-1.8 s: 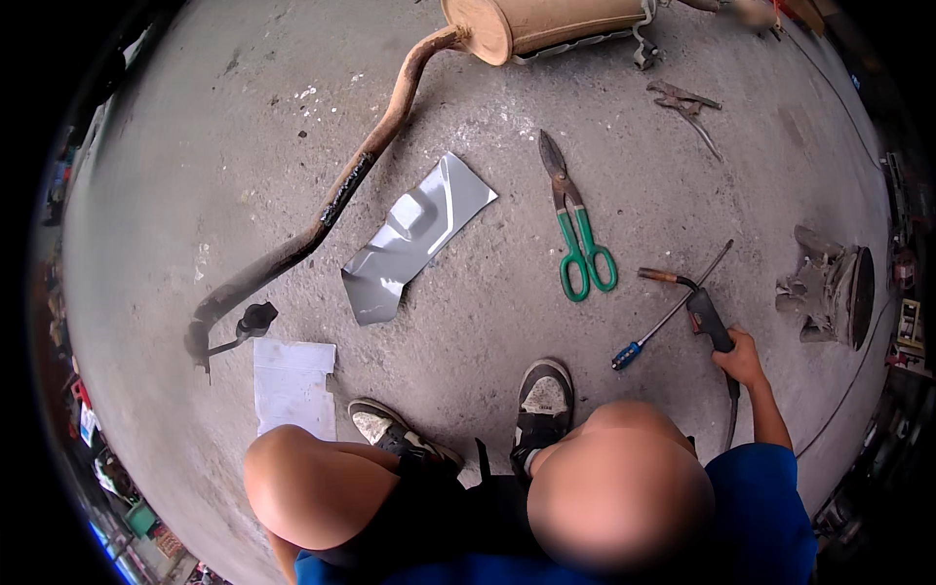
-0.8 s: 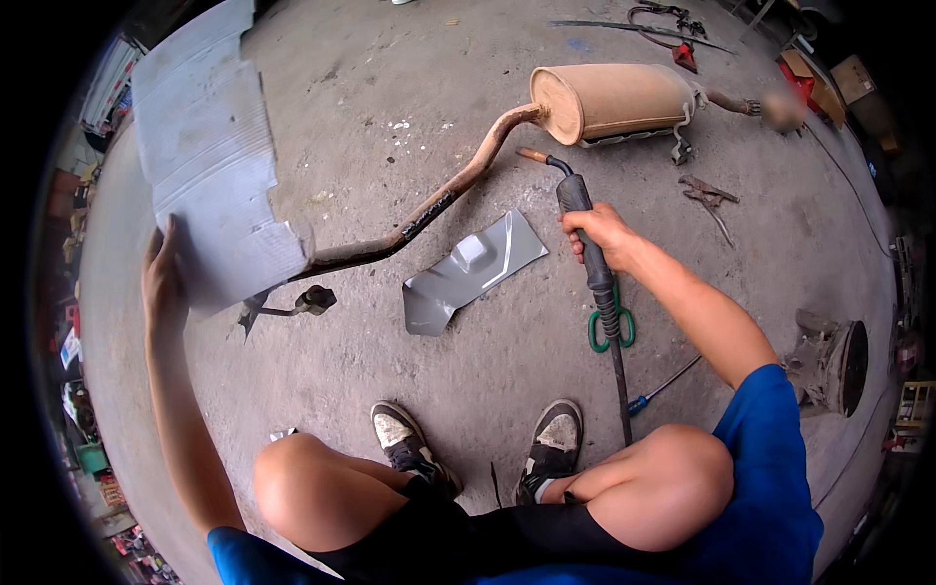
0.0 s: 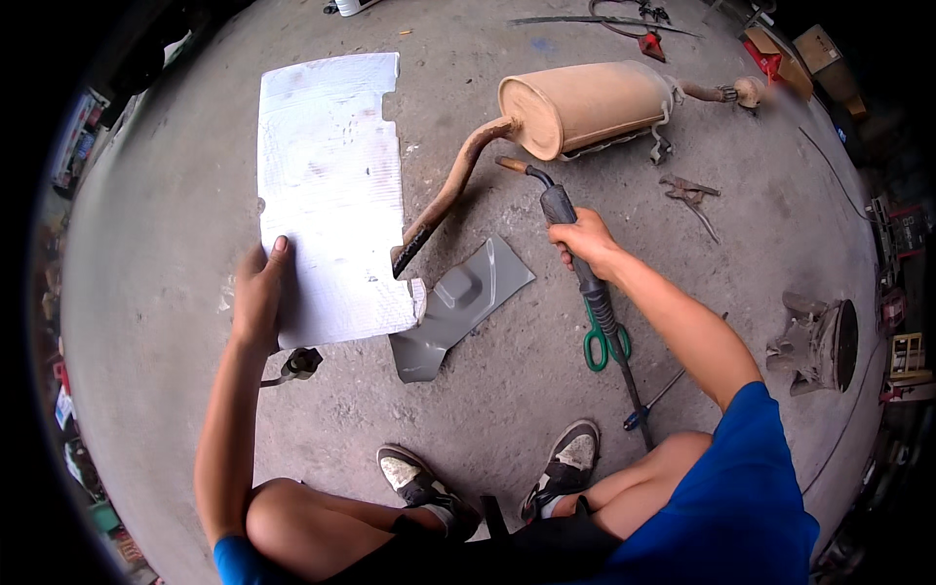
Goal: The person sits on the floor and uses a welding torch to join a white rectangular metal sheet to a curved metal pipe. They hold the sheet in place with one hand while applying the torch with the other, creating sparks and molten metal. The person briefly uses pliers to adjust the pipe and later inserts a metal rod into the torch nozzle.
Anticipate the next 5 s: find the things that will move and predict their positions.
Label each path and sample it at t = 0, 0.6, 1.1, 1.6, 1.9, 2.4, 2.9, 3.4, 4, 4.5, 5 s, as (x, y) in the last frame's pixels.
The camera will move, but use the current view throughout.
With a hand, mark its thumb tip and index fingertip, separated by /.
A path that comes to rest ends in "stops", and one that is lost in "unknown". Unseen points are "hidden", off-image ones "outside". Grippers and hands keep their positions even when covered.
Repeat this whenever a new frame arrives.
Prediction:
white notched rectangular sheet: (333, 199) (342, 230) (439, 210) (358, 160) (414, 182) (400, 185) (390, 180) (390, 184) (407, 188) (408, 189) (397, 187)
black welding torch with copper nozzle: (563, 221) (547, 211) (547, 208) (536, 202) (536, 202) (537, 202) (539, 200) (548, 207) (548, 201) stops
left hand: (282, 237)/(292, 241) (297, 269)/(309, 272) (395, 240)/(391, 250) (310, 171)/(313, 177) (367, 192)/(364, 205) (350, 196)/(351, 211) (342, 194)/(341, 209) (342, 197)/(341, 212) (360, 200)/(357, 207) (361, 201)/(360, 211) (352, 198)/(355, 209)
right hand: (552, 236)/(559, 235) (534, 225)/(542, 226) (533, 220)/(542, 221) (522, 215)/(532, 217) (518, 214)/(529, 218) (520, 213)/(532, 218) (523, 213)/(532, 217) (533, 222)/(540, 223) (532, 216)/(539, 217) stops

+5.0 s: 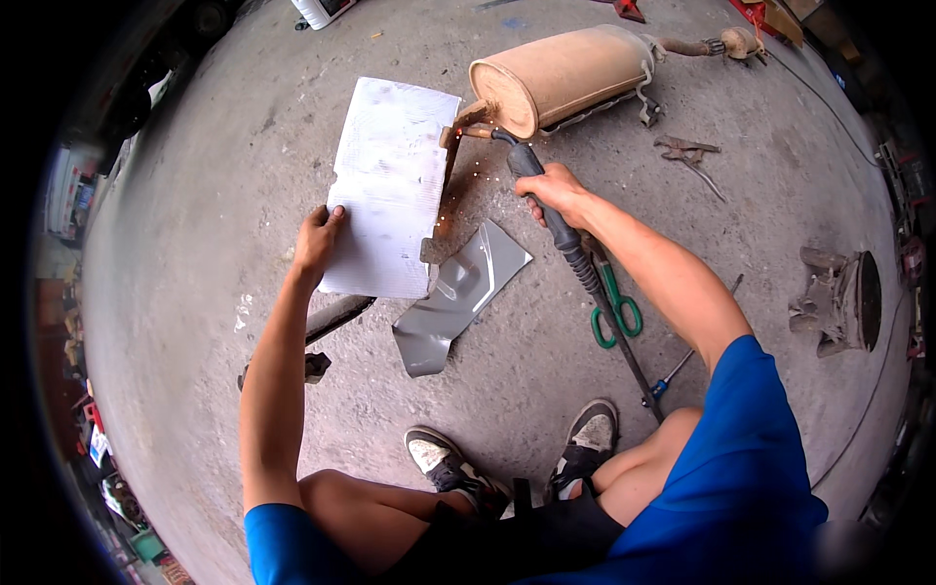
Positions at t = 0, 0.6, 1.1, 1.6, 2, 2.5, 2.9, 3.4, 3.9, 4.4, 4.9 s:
white notched rectangular sheet: (389, 187) (409, 188) (386, 186) (395, 187) (409, 189) (364, 195) (356, 198) (359, 200) (376, 196) (377, 197) (386, 193)
left hand: (342, 205)/(347, 214) (364, 206)/(367, 216) (344, 206)/(348, 216) (348, 208)/(351, 216) (362, 204)/(365, 214) (321, 211)/(327, 220) (315, 216)/(320, 224) (317, 218)/(321, 229) (330, 215)/(333, 224) (332, 215)/(335, 224) (340, 210)/(344, 221)

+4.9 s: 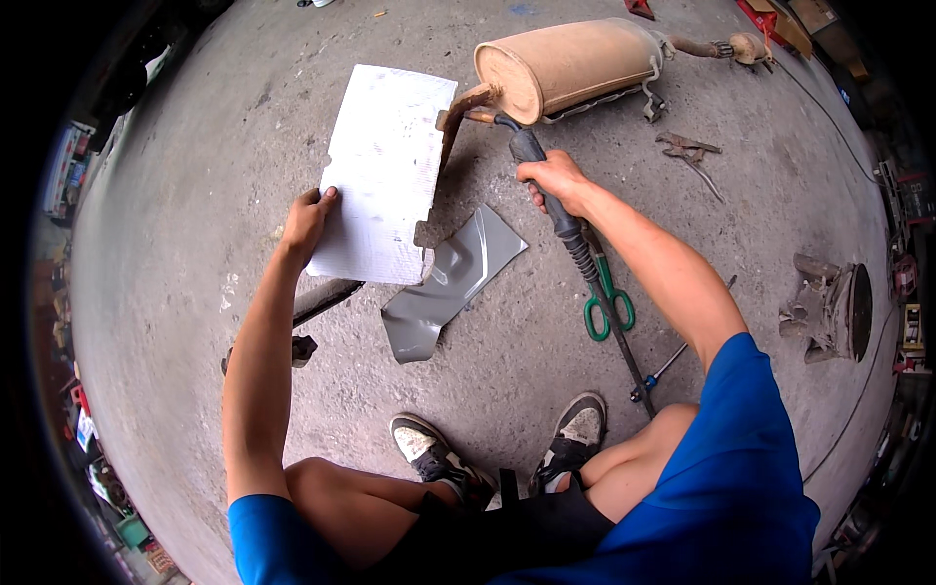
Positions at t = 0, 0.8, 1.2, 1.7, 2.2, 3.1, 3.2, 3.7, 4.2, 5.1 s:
white notched rectangular sheet: (382, 173) (384, 171) (398, 173) (405, 173) (386, 172) (403, 164) stops
left hand: (334, 188)/(337, 199) (336, 188)/(338, 199) (347, 186)/(349, 198) (354, 187)/(355, 198) (339, 187)/(340, 202) (354, 181)/(358, 192) (345, 182)/(348, 192) (352, 185)/(355, 196) stops

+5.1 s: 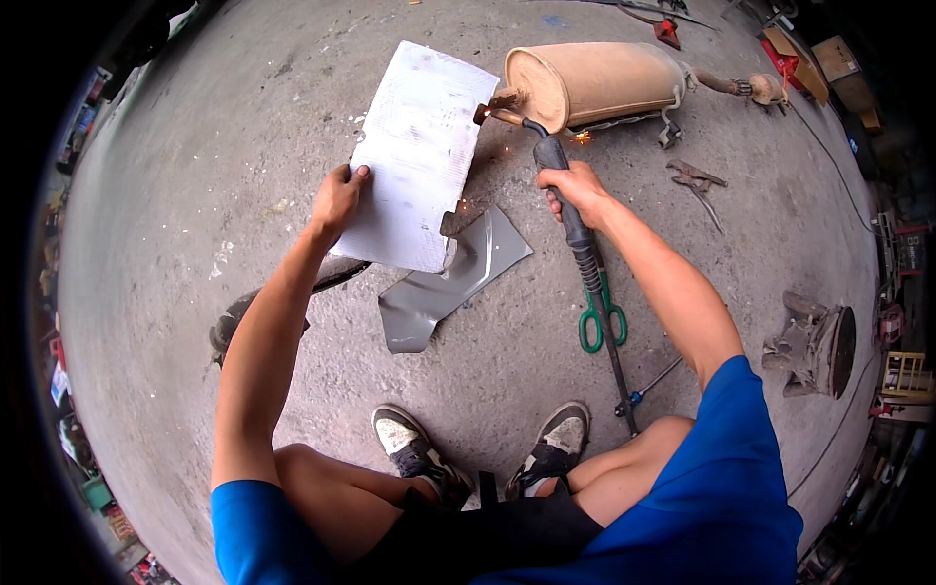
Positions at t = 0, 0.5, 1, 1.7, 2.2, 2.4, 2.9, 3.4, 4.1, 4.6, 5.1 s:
white notched rectangular sheet: (414, 155) (435, 160) (442, 164) (428, 159) (399, 151) (407, 157) (435, 165) (430, 163) stops

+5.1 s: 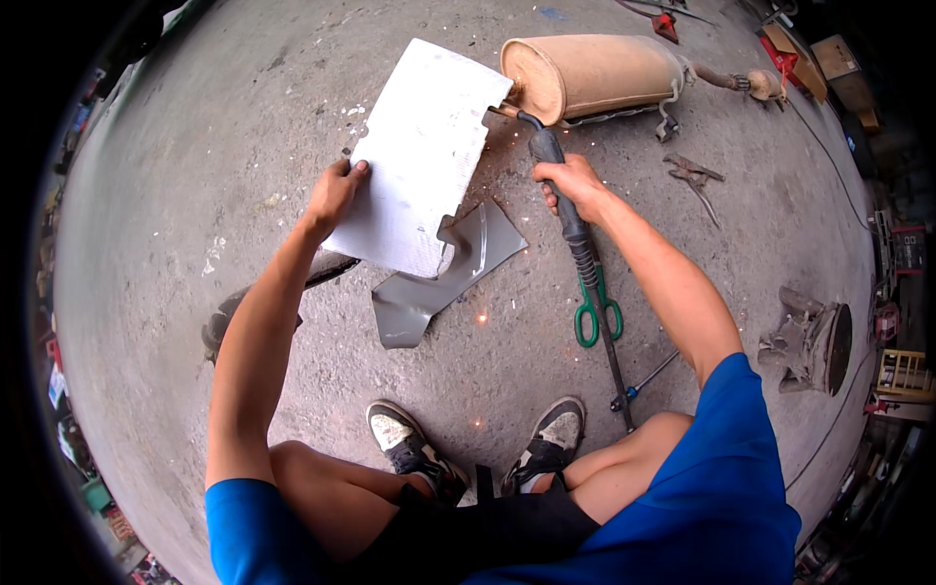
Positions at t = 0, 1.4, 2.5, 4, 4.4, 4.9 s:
white notched rectangular sheet: (420, 156) (422, 161) (349, 128) (384, 162) (403, 169) (408, 169)
black welding torch with copper nozzle: (550, 161) (547, 161) (540, 213) (507, 189) stops
left hand: (364, 161)/(358, 180) (366, 163)/(361, 183) (294, 145)/(303, 155) (333, 171)/(334, 186) (350, 174)/(344, 194) (354, 172)/(345, 197)
right hand: (536, 175)/(543, 177) (533, 175)/(540, 178) (521, 215)/(522, 221) (491, 184)/(489, 194) stops

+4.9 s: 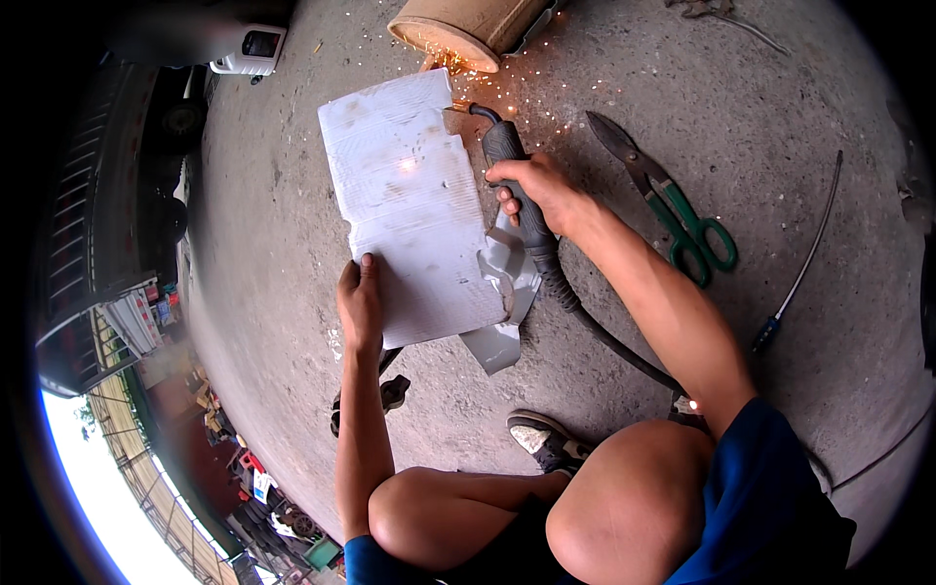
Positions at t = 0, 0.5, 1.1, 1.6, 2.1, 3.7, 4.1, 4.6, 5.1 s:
white notched rectangular sheet: (412, 209) (389, 211) (413, 207) (402, 210) (391, 211) (386, 214) (387, 216) (313, 247) (249, 295)
black welding torch with copper nozzle: (509, 164) (508, 166) (510, 166) (510, 165) (505, 168) (508, 168) (509, 170) (521, 175) (516, 192)
left hand: (364, 253)/(378, 270) (349, 257)/(365, 261) (366, 252)/(380, 271) (359, 254)/(375, 264) (350, 259)/(367, 268) (348, 261)/(366, 269) (347, 263)/(365, 276) (298, 294)/(315, 283) (261, 338)/(274, 317)
right hand: (489, 174)/(499, 180) (489, 175)/(498, 183) (488, 176)/(499, 183) (488, 177)/(498, 183) (484, 181)/(494, 186) (488, 180)/(494, 184) (488, 179)/(496, 184) (497, 182)/(503, 188) (511, 211)/(512, 218)

